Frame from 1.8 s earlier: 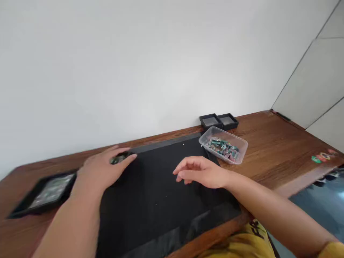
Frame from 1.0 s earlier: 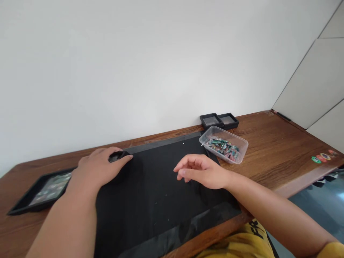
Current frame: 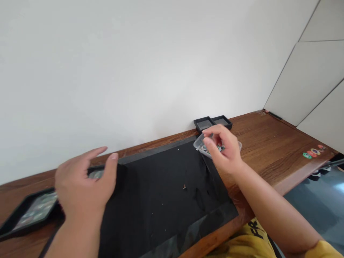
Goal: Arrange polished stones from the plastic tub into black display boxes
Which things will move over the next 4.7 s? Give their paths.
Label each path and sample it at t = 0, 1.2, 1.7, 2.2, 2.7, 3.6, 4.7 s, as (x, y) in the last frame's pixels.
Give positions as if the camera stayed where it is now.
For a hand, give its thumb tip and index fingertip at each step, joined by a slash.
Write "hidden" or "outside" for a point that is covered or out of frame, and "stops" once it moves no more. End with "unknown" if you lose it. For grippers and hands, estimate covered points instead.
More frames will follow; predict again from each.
black hinged display box: (221, 121) hidden (163, 152) (154, 155) (152, 169) (158, 178) (153, 170)
left hand: (110, 153)/(103, 146) (159, 164)/(165, 164) (151, 168)/(162, 154) (155, 163)/(154, 162) (143, 194)/(155, 178) (159, 164)/(154, 169) (158, 165)/(162, 160)

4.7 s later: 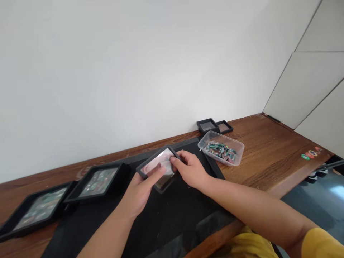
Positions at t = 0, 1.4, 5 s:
black hinged display box: (160, 169) (167, 166) (168, 182)
left hand: (166, 164)/(167, 159) (164, 171)/(160, 177) (167, 188)/(148, 209)
right hand: (169, 157)/(173, 163) (164, 181)/(173, 175) (217, 151)/(210, 147)

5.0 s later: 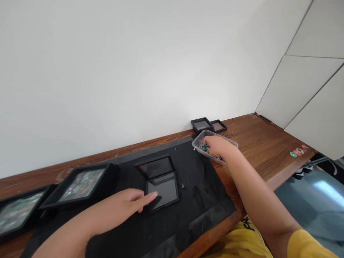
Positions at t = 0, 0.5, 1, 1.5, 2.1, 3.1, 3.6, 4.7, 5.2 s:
dark green polished stone: hidden hidden hidden hidden hidden (155, 169) (163, 192) stops
iridescent blue-purple polished stone: hidden hidden (209, 126) (169, 151) (159, 164) (143, 167) (136, 174) (154, 183) (154, 183)
right hand: (211, 150)/(204, 146) (209, 145)/(205, 143) (210, 130)/(211, 125) (167, 161)/(172, 149) (161, 171)/(164, 168) (159, 174)/(166, 169) (167, 165)/(170, 158) (176, 170)/(167, 169) (174, 173)/(165, 174)

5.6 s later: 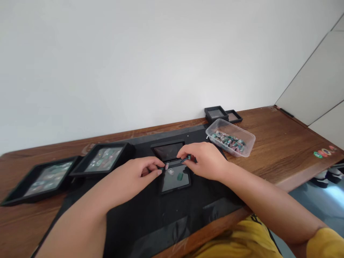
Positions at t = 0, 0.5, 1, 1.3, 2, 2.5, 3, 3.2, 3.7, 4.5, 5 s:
slender blue-green polished stone: (184, 159) (182, 163) (181, 172) (182, 174) (185, 178) stops
pale pearly polished stone: hidden hidden hidden hidden hidden hidden hidden hidden hidden (208, 135) (196, 146)
right hand: (186, 160)/(178, 160) (190, 154)/(182, 154) (190, 154)/(181, 153) (190, 154)/(182, 153) (190, 154)/(181, 152) (191, 152)/(186, 152) (193, 150)/(187, 150) (197, 143)/(192, 143) (224, 139)/(217, 136) (201, 135)/(202, 134) (176, 158)/(180, 163)

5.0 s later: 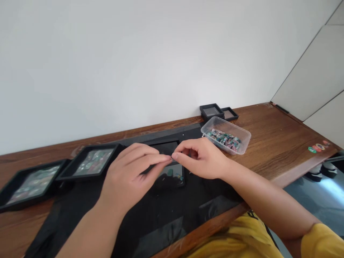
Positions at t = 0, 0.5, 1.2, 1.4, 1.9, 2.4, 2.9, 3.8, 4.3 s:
pale pearly polished stone: (191, 144) (171, 163) (168, 165) (167, 163) (165, 161) (166, 163) (169, 158) stops
left hand: (167, 156)/(169, 162) (169, 159)/(168, 167) (167, 159)/(165, 173) (164, 158)/(163, 173) (164, 157)/(163, 170) (162, 160)/(165, 171) (156, 157)/(163, 164) (162, 159)/(169, 160) (170, 161)/(170, 166)
right hand: (169, 158)/(174, 163) (170, 173)/(173, 167) (168, 170)/(174, 154) (170, 164)/(175, 150) (163, 175)/(168, 157) (158, 178)/(161, 162) (167, 164)/(165, 145) (171, 161)/(162, 150) (170, 161)/(157, 152)

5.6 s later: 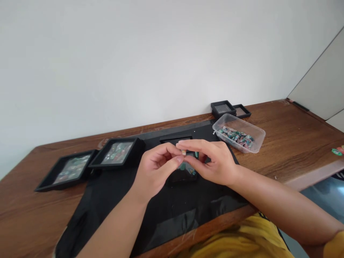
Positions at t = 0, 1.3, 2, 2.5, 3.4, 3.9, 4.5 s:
left hand: (184, 157)/(180, 161) (181, 155)/(179, 165) (182, 154)/(181, 163) (182, 155)/(181, 163) (182, 154)/(181, 163) (182, 153)/(181, 162) (175, 152)/(171, 159)
right hand: (186, 156)/(177, 147) (184, 158)/(180, 132) (184, 159)/(182, 149) (183, 159)/(182, 150) (183, 159)/(180, 148) (184, 158)/(178, 147) (184, 157)/(184, 147)

